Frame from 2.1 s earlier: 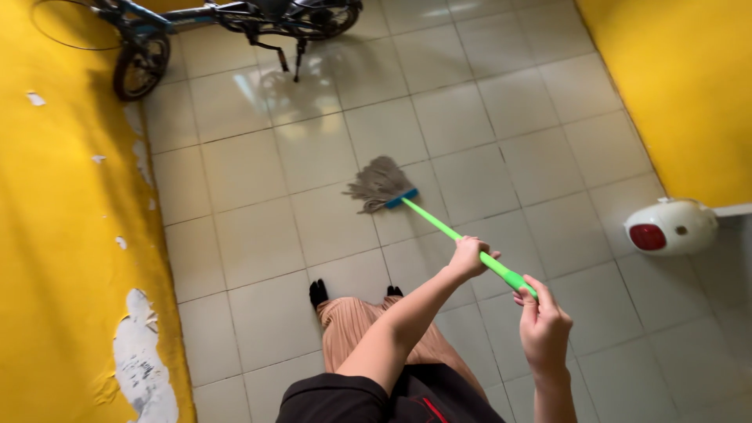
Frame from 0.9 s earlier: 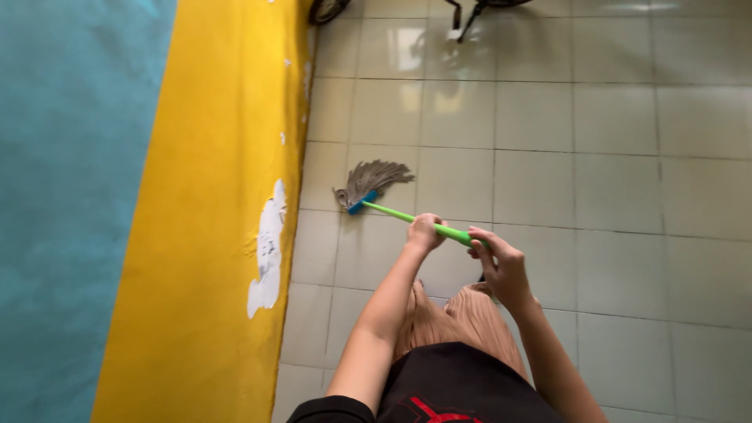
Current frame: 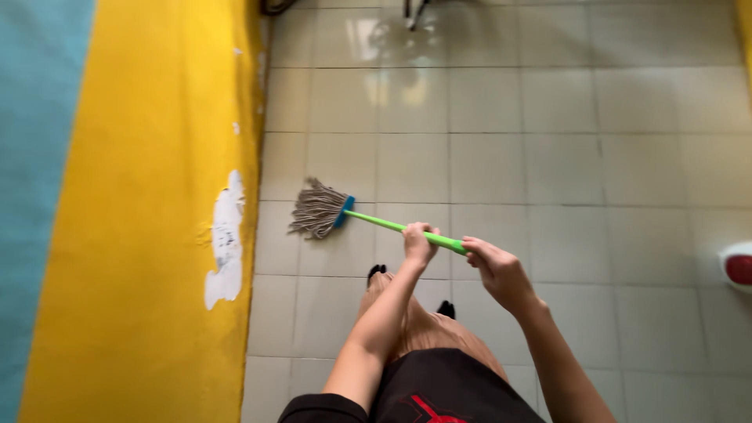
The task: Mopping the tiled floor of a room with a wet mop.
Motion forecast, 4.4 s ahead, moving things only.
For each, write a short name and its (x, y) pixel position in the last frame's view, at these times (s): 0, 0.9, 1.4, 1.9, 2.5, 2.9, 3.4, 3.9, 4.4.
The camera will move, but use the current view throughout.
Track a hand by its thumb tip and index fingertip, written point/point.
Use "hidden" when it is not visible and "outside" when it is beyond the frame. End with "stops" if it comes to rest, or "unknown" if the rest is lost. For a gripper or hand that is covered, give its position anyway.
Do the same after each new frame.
string mop with green handle: (345, 211) (570, 280) (423, 292) (288, 312) (252, 334) (328, 316) (543, 350) (554, 390) (392, 377)
left hand: (437, 229)/(431, 234) (633, 352)/(620, 345) (520, 326)/(518, 324) (379, 310)/(376, 315) (346, 321)/(343, 332) (428, 320)/(422, 325) (624, 410)/(604, 407) outside (485, 408)/(479, 401)
right hand: (473, 253)/(468, 240) (723, 414)/(717, 398) (597, 392)/(588, 377) (375, 380)/(370, 366) (357, 387)/(344, 380) (472, 398)/(452, 384) outside outside outside

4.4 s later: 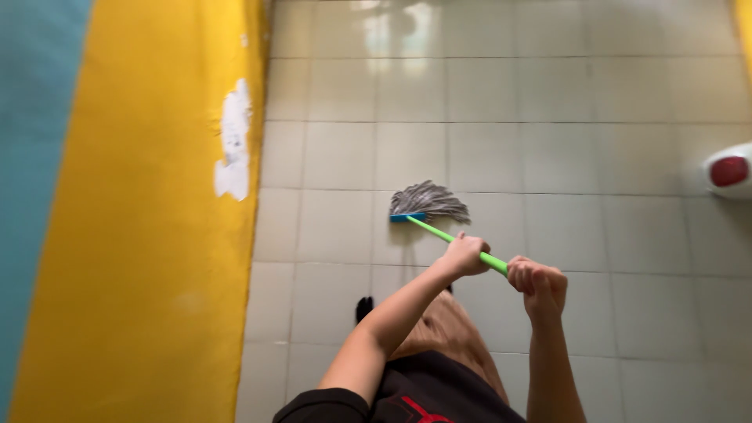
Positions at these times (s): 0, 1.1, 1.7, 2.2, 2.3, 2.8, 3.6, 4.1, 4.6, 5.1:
string mop with green handle: (409, 217) (285, 248) (479, 250) (587, 295) (569, 290) (414, 275) (252, 332) (358, 380) outside outside
left hand: (489, 264)/(484, 260) (369, 261)/(364, 268) (548, 303)/(536, 305) (610, 366)/(599, 360) (602, 366)/(592, 359) (498, 329)/(496, 320) (346, 343)/(341, 346) (452, 401)/(446, 403) outside outside
right hand: (544, 269)/(536, 291) (367, 269)/(382, 286) (569, 358)/(593, 371) (646, 395)/(637, 399) (652, 397)/(643, 407) (559, 363)/(551, 384) (341, 378)/(351, 393) outside outside outside

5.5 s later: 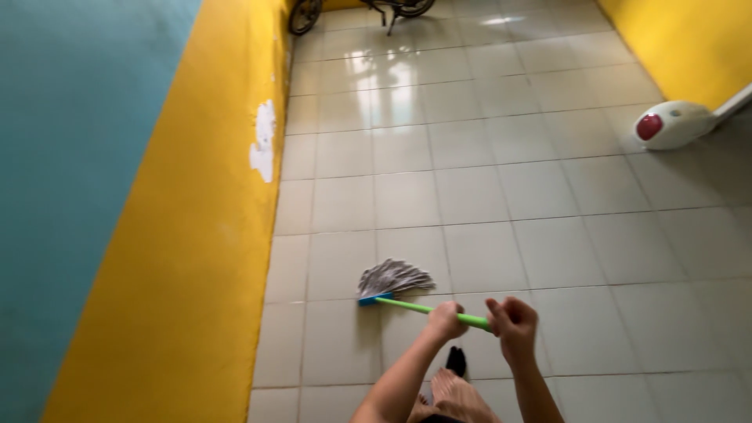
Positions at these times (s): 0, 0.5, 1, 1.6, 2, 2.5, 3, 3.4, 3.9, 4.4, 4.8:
string mop with green handle: (377, 300) (245, 368) (288, 389) (482, 383) (545, 416) outside outside outside outside outside (489, 363)
left hand: (467, 321)/(462, 319) (350, 365)/(346, 362) (380, 381)/(375, 384) outside outside outside outside outside outside outside outside
right hand: (491, 301)/(501, 319) (346, 360)/(360, 373) (371, 404)/(400, 407) outside outside outside outside outside outside outside outside

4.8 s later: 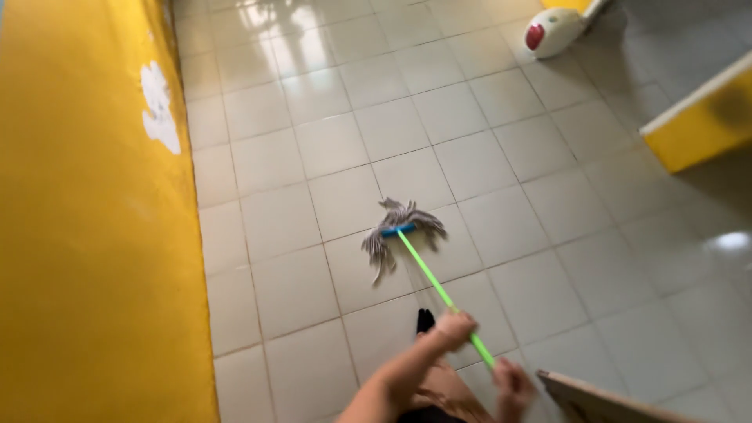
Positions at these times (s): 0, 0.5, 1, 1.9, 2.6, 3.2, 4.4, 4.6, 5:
string mop with green handle: (398, 230) (384, 148) (357, 85) outside outside outside outside outside outside
left hand: (470, 340)/(469, 333) (433, 219)/(430, 212) (403, 153)/(401, 146) (363, 55)/(360, 53) (358, 3)/outside outside outside outside outside
right hand: (502, 363)/(501, 368) (427, 212)/(432, 221) (391, 143)/(395, 149) (345, 35)/(350, 40) outside outside outside outside outside

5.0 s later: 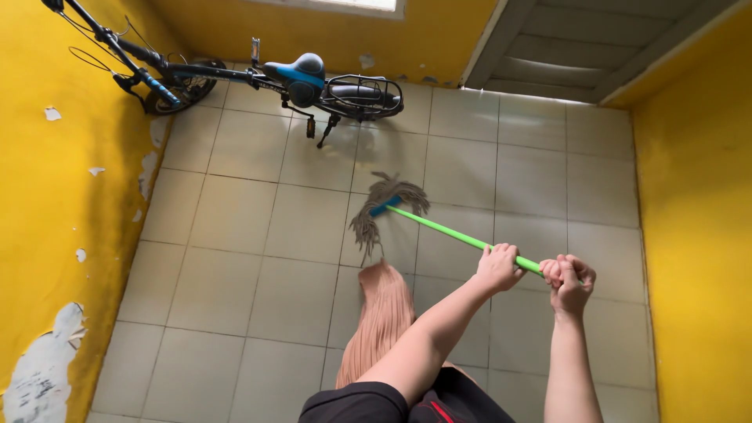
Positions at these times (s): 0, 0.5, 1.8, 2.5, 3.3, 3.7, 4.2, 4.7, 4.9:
string mop with green handle: (387, 207) (352, 146) (276, 252) (253, 349) outside outside outside outside outside
left hand: (525, 270)/(514, 258) (481, 157)/(469, 150) (358, 156)/(347, 161) (279, 220)/(281, 229) (250, 346)/(249, 353) outside outside outside outside
right hand: (562, 256)/(562, 279) (501, 119)/(506, 134) (345, 136)/(361, 136) (258, 214)/(270, 214) (229, 353)/(242, 349) outside outside outside outside

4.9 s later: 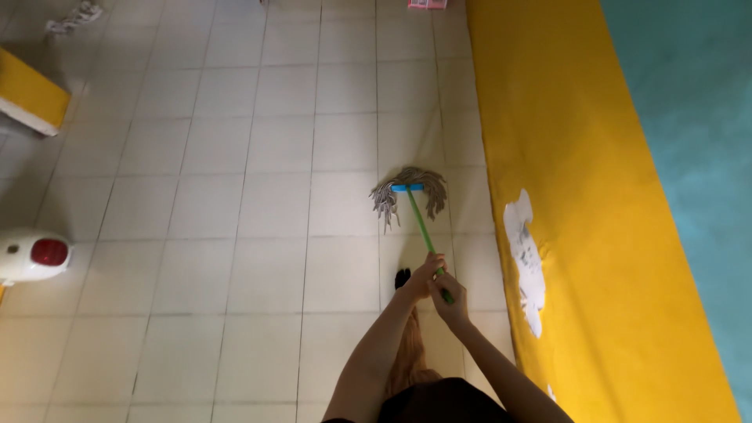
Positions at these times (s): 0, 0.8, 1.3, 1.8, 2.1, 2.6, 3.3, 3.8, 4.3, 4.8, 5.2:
string mop with green handle: (408, 188) (407, 127) (517, 60) (652, 21) outside outside outside outside outside outside outside
left hand: (444, 279)/(443, 272) (436, 214)/(437, 211) (507, 147)/(512, 144) (636, 140)/(634, 130) (647, 104)/(650, 95) (661, 63)/(670, 51) outside outside outside outside outside
right hand: (430, 282)/(437, 289) (419, 210)/(424, 216) (501, 149)/(509, 156) (650, 116)/(660, 123) (665, 76)/(671, 80) (681, 34)/(684, 34) outside outside outside outside outside

